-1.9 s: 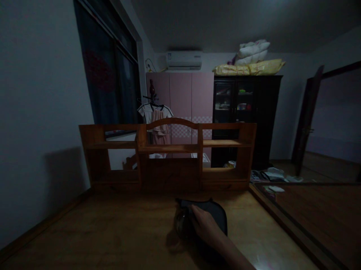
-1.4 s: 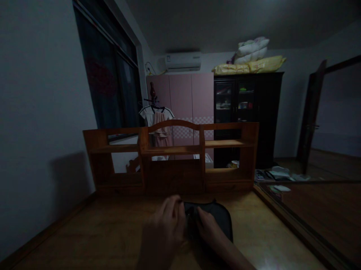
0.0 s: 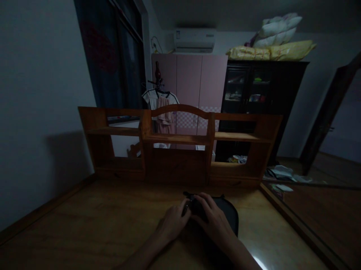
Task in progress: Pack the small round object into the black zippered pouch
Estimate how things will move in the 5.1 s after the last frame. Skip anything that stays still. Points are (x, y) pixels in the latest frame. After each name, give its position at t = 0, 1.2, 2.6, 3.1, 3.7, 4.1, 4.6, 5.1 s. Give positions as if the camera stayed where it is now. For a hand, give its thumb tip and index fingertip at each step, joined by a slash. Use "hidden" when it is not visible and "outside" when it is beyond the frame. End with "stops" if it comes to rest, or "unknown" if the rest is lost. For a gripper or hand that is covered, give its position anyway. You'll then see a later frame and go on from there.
black zippered pouch: (221, 221) (220, 230) (219, 230) (219, 231) (217, 242) stops
small shiny round object: (188, 209) (196, 218) (196, 224) (197, 224) (197, 221) (197, 219) stops
left hand: (190, 208)/(193, 202) (203, 223)/(199, 204) (205, 250)/(202, 208) (203, 244)/(203, 208) (202, 234)/(202, 204) (194, 221)/(202, 203) (197, 223)/(200, 202) (200, 229)/(199, 202)
right hand: (197, 216)/(195, 196) (206, 219)/(199, 206) (203, 219)/(199, 206) (204, 218)/(198, 210) (201, 211)/(196, 209) (205, 212)/(200, 208) (204, 211)/(199, 203) (204, 212)/(199, 207)

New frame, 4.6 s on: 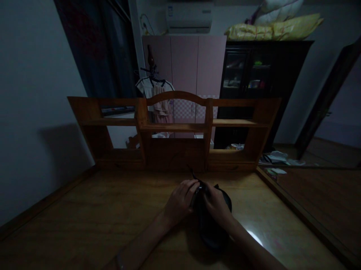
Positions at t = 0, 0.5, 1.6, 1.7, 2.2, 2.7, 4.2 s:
left hand: (197, 202)/(200, 184) (200, 207)/(198, 184) (193, 200)/(198, 187) (195, 202)/(198, 187) (198, 206)/(199, 187) (197, 204)/(199, 187) (200, 211)/(199, 183)

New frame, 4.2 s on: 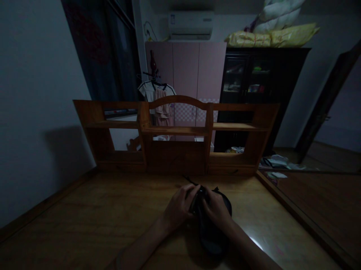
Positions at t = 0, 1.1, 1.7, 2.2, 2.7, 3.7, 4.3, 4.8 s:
left hand: (200, 214)/(199, 186) (203, 223)/(200, 189) (201, 213)/(197, 186) (192, 201)/(203, 197) unknown

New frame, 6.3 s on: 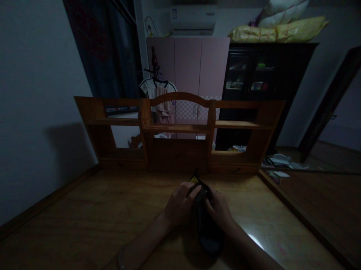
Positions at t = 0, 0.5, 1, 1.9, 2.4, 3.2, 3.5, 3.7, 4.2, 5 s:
black zippered pouch: (209, 220) (209, 219) (210, 217) (214, 217) (213, 216) stops
left hand: (194, 197)/(201, 188) (193, 197)/(199, 183) (195, 199)/(203, 184) (195, 199)/(197, 182) (194, 196)/(201, 188) (196, 198)/(204, 187) (196, 200)/(207, 196) (197, 201)/(206, 197) (195, 200)/(205, 192) (192, 196)/(197, 184)
right hand: (206, 196)/(202, 187) (205, 195)/(203, 194) (207, 194)/(204, 189) (202, 190)/(199, 187) (206, 193)/(202, 184) (210, 193)/(204, 182) (210, 194)/(207, 182) (211, 195)/(207, 182) (212, 195)/(207, 181) (207, 193)/(202, 179)

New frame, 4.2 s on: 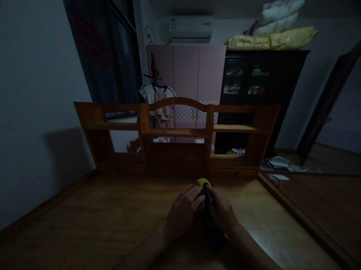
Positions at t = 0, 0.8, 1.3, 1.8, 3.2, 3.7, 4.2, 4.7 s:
small shiny round object: (200, 201) (195, 200) (192, 196) (196, 198) (199, 200) (199, 200) (197, 203) (197, 202)
left hand: (194, 205)/(204, 198) (191, 201)/(196, 189) (188, 200)/(188, 183) (192, 200)/(195, 186) (195, 204)/(205, 194) (195, 204)/(206, 198) (201, 213)/(202, 195) (201, 214)/(202, 195)
right hand: (211, 200)/(206, 186) (206, 198)/(201, 184) (201, 197)/(198, 193) (204, 200)/(203, 187) (209, 198)/(206, 188) stops

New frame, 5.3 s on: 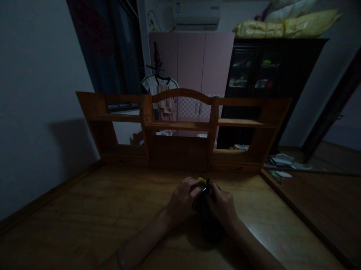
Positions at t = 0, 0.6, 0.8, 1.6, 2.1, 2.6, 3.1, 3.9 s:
left hand: (202, 204)/(203, 190) (202, 206)/(203, 189) (202, 204)/(202, 190) (202, 206)/(204, 187) (202, 206)/(204, 189) (202, 205)/(203, 190) (202, 205)/(201, 190) (202, 205)/(200, 183)

